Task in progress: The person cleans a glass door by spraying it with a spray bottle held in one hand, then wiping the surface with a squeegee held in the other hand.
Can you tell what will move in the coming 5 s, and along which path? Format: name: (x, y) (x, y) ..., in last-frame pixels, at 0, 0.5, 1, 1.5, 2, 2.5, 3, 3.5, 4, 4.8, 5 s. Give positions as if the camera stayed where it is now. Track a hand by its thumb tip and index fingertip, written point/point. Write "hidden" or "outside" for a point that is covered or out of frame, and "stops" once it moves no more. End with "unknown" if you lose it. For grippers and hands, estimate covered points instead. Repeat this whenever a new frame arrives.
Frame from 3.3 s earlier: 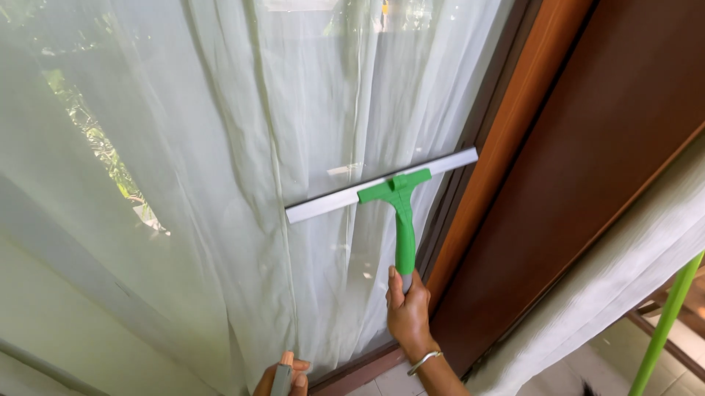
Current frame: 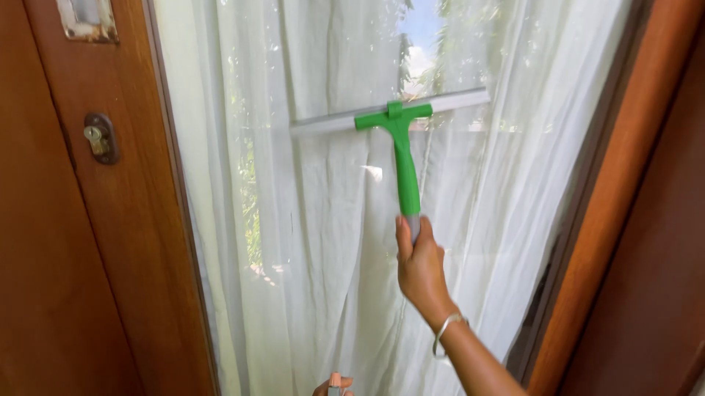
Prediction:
green squeegee: (400, 133) (390, 227) (382, 296) (289, 63) (294, 228) (291, 376) outside (301, 200) (291, 363) outside outside
spray bottle with grey head and orange nozzle: (335, 388) outside outside outside outside outside outside outside outside outside outside
left hand: (335, 391)/(332, 383) outside/(329, 391) outside/(313, 390) outside outside outside outside outside outside outside outside

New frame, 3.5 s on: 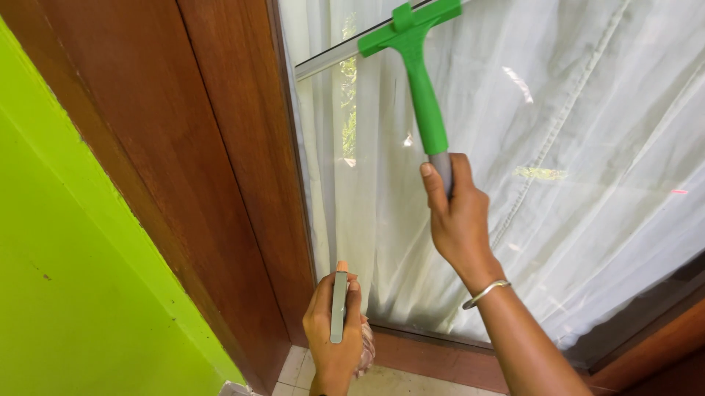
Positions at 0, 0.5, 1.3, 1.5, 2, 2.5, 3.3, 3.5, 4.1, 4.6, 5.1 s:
green squeegee: (412, 53) (377, 236) (385, 314) (399, 316) (478, 338) (578, 227) outside (471, 196) (555, 201) (642, 207) outside
spray bottle with grey head and orange nozzle: (339, 310) (326, 312) (351, 317) (351, 318) (351, 316) (352, 306) (374, 304) (384, 306) (390, 318) (396, 299) (405, 296)
left hand: (351, 283)/(351, 278) (338, 283)/(336, 276) (365, 291)/(365, 290) (366, 289)/(367, 288) (366, 289)/(366, 288) (369, 284)/(367, 277) (390, 282)/(389, 278) (399, 285)/(399, 282) (410, 298)/(407, 292) (410, 293)/(408, 293) (415, 297)/(413, 292)
right hand: (428, 173)/(436, 176) (402, 290)/(415, 290) (435, 354)/(447, 340) (454, 357)/(466, 343) (529, 394)/(545, 372) (573, 319)/(581, 321) (522, 126)/(520, 144) (471, 266)/(477, 273) unknown

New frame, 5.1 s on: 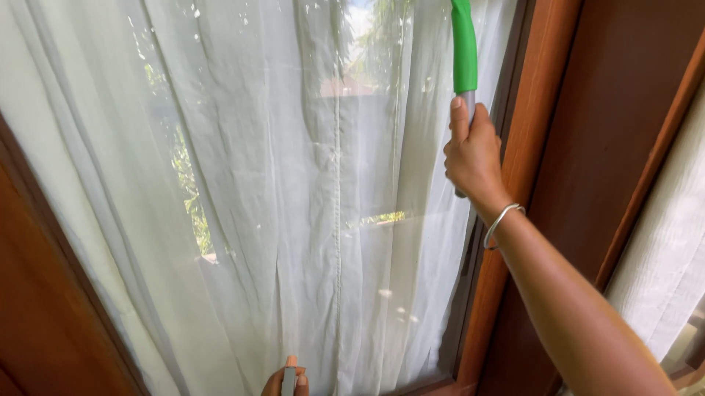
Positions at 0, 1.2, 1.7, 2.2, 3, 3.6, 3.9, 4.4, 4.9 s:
green squeegee: (463, 27) (409, 380) (403, 393) (371, 320) (350, 28) (332, 247) (365, 142) (358, 160) (346, 294)
spray bottle with grey head and orange nozzle: (289, 382) outside outside (301, 374) (286, 380) (295, 388) (311, 376) (310, 377) (317, 380)
left hand: (299, 377)/(296, 374) (328, 374)/(326, 367) (334, 375)/(333, 367) (314, 359)/(310, 356) (298, 370)/(294, 367) (307, 363)/(305, 357) (314, 351)/(310, 336) (316, 352)/(311, 339) (323, 355)/(318, 342)
right hand: (453, 103)/(453, 130) outside outside (426, 382)/(432, 372) (358, 131)/(364, 150) (350, 315)/(361, 314) (363, 248)/(370, 239) (345, 163)/(355, 171) (371, 366)/(385, 368)

